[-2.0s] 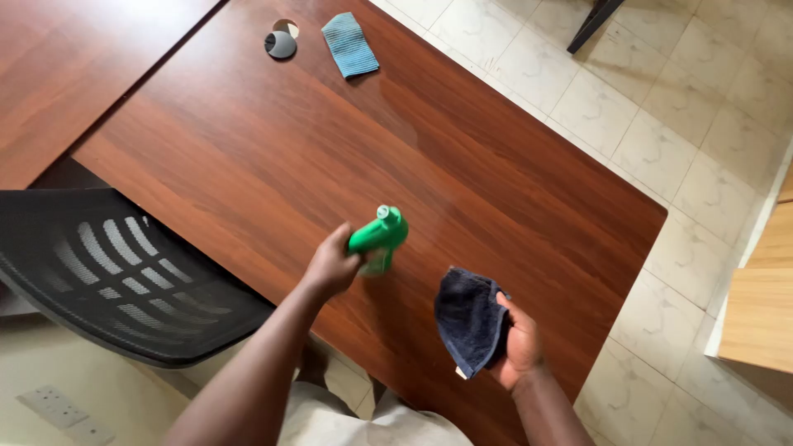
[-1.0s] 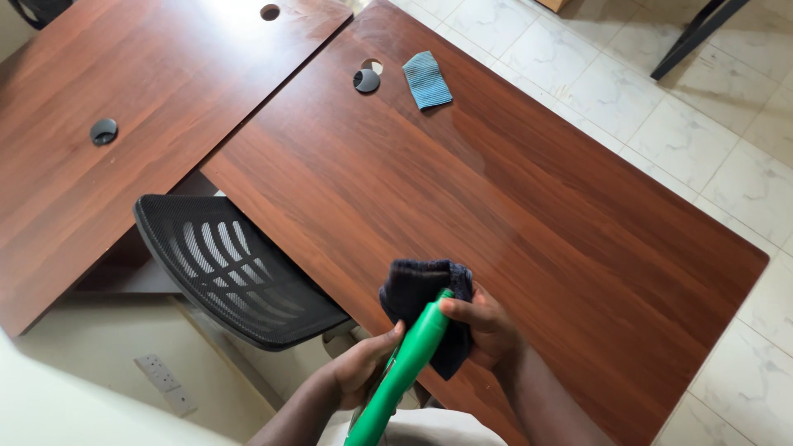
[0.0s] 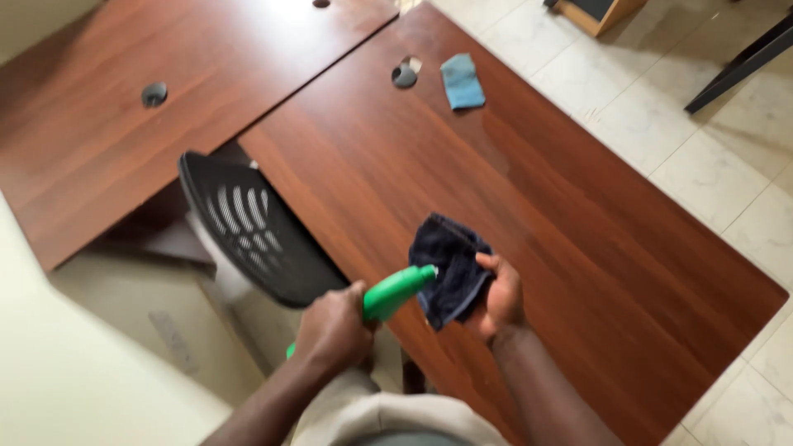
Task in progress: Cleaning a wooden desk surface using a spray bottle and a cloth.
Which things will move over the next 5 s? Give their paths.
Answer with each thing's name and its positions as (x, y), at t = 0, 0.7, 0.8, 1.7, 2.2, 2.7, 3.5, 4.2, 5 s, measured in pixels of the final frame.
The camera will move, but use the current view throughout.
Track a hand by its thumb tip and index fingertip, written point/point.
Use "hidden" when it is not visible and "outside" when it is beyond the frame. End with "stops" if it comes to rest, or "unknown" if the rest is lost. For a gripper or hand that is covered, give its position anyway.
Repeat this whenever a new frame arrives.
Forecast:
green cleaner bottle: (369, 306) (357, 297) (352, 291) (365, 280) (386, 285) (362, 266) (376, 258) (404, 291) (381, 287)
dark navy cloth: (450, 268) (451, 276) (451, 279) (461, 272) (462, 270) (456, 262) (445, 257) (448, 251) (453, 250)
left hand: (375, 324)/(364, 311) (365, 314)/(362, 296) (364, 309)/(357, 288) (378, 302)/(379, 286) (389, 311)/(388, 288) (368, 282)/(364, 266) (366, 283)/(366, 260) (423, 308)/(422, 289) (371, 324)/(367, 301)
right hand: (478, 257)/(449, 242) (469, 260)/(459, 255) (467, 258)/(457, 254) (489, 238)/(467, 240) (491, 234)/(466, 236) (487, 218)/(457, 225) (474, 215)/(445, 217) (476, 225)/(437, 221) (480, 214)/(453, 211)

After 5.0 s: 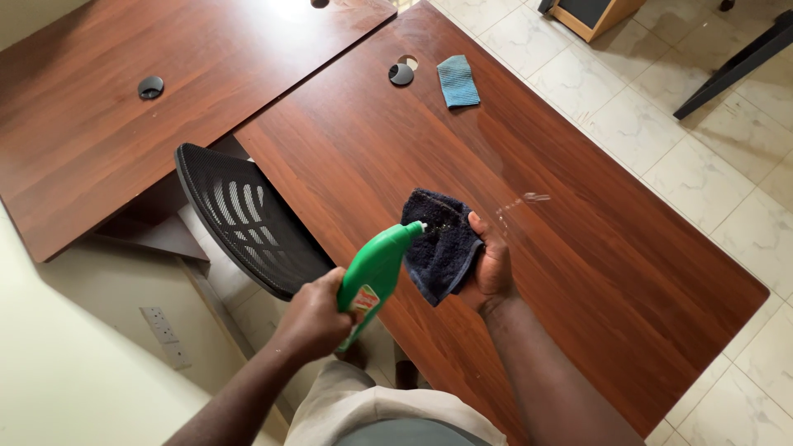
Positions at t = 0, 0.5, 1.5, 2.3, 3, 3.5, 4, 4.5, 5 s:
green cleaner bottle: (370, 282) (373, 270) (355, 263) (354, 269) (362, 263) (383, 268) (364, 255) (363, 257) (401, 266)
dark navy cloth: (441, 245) (449, 242) (437, 252) (443, 250) (441, 260) (450, 258) (454, 260) (453, 263) (492, 264)
left hand: (360, 318)/(356, 296) (353, 301)/(348, 283) (337, 290)/(327, 274) (337, 302)/(326, 290) (351, 292)/(336, 278) (366, 295)/(354, 280) (350, 286)/(337, 272) (346, 290)/(334, 275) (399, 292)/(391, 276)
right hand: (468, 210)/(441, 207) (472, 209)/(453, 206) (456, 217)/(436, 216) (466, 215)/(444, 216) (459, 222)/(437, 224) (470, 217)/(450, 217) (474, 219)/(462, 222) (469, 223)/(456, 227) (521, 227)/(501, 226)

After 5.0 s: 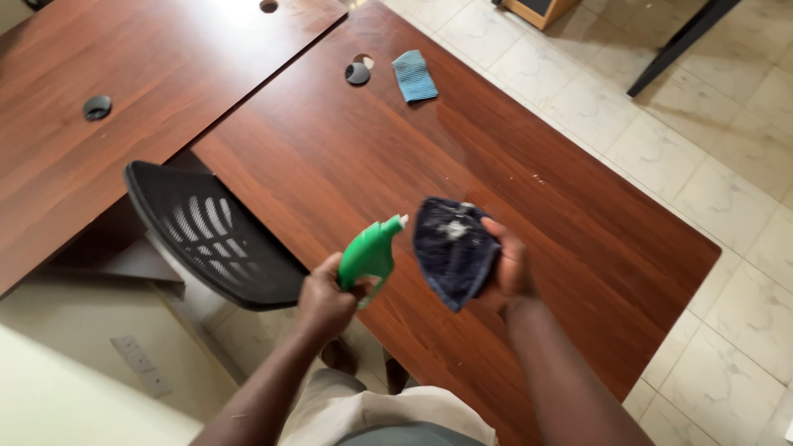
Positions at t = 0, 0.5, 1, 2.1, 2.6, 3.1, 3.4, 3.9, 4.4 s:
green cleaner bottle: (367, 261) (466, 311) (476, 302) stops
dark navy cloth: (455, 250) (596, 286) (598, 246) (488, 155) (433, 177) (341, 247) (450, 213) (390, 256) (370, 200)
left hand: (369, 288)/(360, 274) (467, 321)/(468, 303) (432, 335)/(448, 299) (354, 297)/(319, 264) (338, 278)/(324, 262) (249, 225)/(244, 218) (227, 221)/(219, 219) stops
right hand: (478, 210)/(459, 211) (644, 278)/(628, 260) (630, 232)/(620, 229) (460, 157)/(487, 144) (420, 201)/(427, 162) (331, 281)/(316, 248) (424, 215)/(448, 200) (372, 282)/(378, 246) (349, 216)/(363, 185)

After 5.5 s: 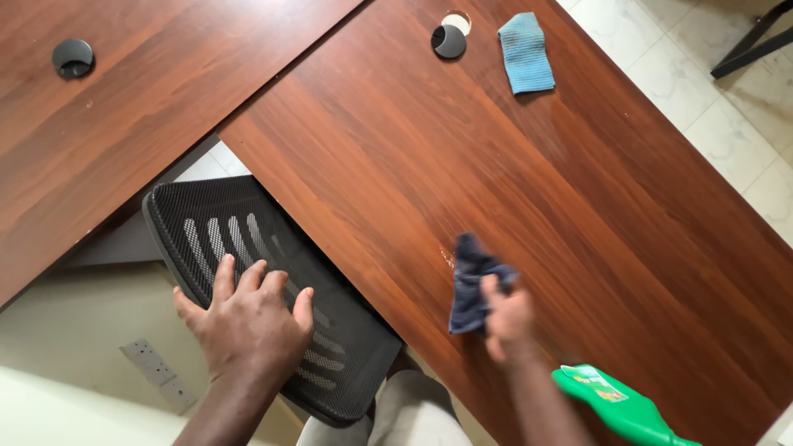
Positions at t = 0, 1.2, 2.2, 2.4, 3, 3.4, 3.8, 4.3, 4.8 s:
dark navy cloth: (477, 284) (473, 278) (420, 293) (419, 265) (438, 173) (445, 200) (352, 220) (434, 176) (421, 210)
left hand: (308, 293)/(284, 281) (308, 291)/(286, 281) (304, 290)/(278, 282) (301, 289)/(277, 277) (304, 288)/(280, 284) (298, 290)/(276, 286) (287, 287)/(266, 279) (198, 255)/(165, 193) (189, 257)/(160, 195)
right hand: (488, 275)/(488, 274) (446, 308)/(458, 263) (422, 283)/(413, 271) (418, 225)/(440, 188) (396, 172)/(408, 141) (428, 226)/(415, 198) (330, 252)/(310, 224) (395, 180)/(407, 146) (407, 242)/(389, 217)

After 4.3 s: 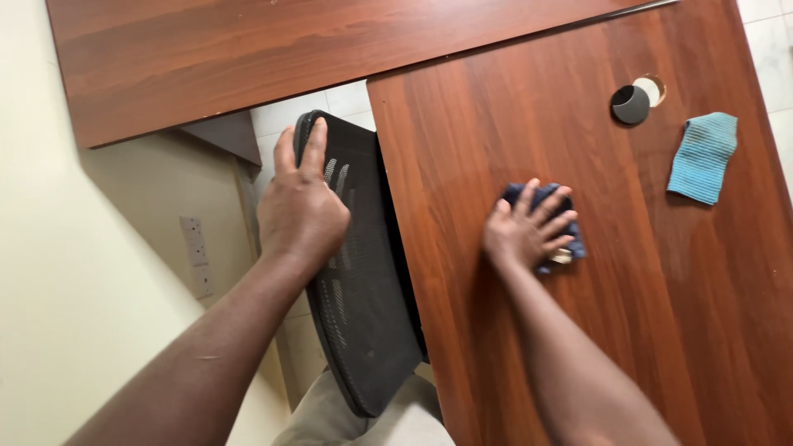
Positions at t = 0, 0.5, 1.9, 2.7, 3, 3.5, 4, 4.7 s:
dark navy cloth: (545, 224) (517, 250) (515, 216) (514, 163) (424, 174) (470, 131) (489, 125) (429, 93)
left hand: (319, 192)/(322, 123) (312, 190)/(317, 122) (299, 190)/(317, 126) (310, 192)/(323, 127) (307, 189)/(319, 125) (310, 190)/(320, 128) stops
right hand: (502, 206)/(534, 182) (484, 270)/(482, 239) (494, 238)/(488, 204) (477, 158)/(496, 128) (392, 198)/(384, 162) (432, 118)/(464, 89) (455, 121)/(475, 87) (396, 112)/(401, 71)

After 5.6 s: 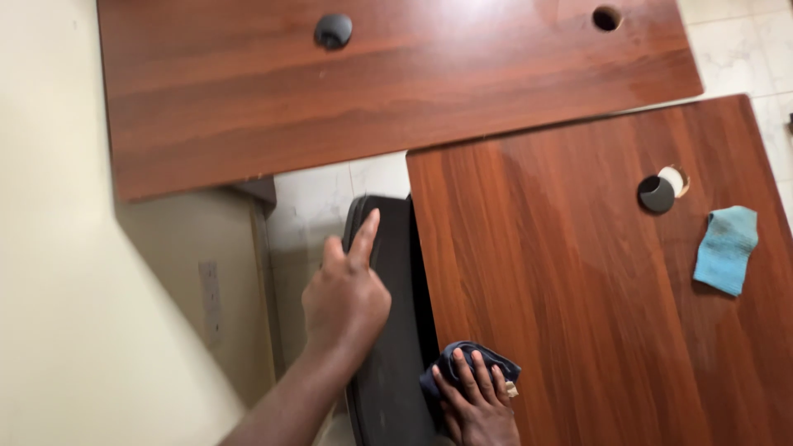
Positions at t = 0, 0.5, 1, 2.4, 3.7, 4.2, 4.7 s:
dark navy cloth: (471, 375) (446, 212) (497, 228) (553, 274) (607, 321) stops
light blue cloth: (726, 250) (726, 250) (726, 250) (726, 250) (726, 250) (737, 255) (776, 368)
left hand: (359, 276)/(374, 215) (359, 276)/(372, 217) (362, 273)/(370, 216) (360, 276)/(370, 218) (501, 280)/(517, 188) (510, 291)/(516, 186) (511, 293)/(516, 186)
right hand: (444, 401)/(435, 368) (426, 238)/(411, 210) (466, 242)/(472, 206) (521, 279)/(532, 243) (664, 283)/(683, 284) (747, 307)/(746, 301) (597, 327)/(655, 318)

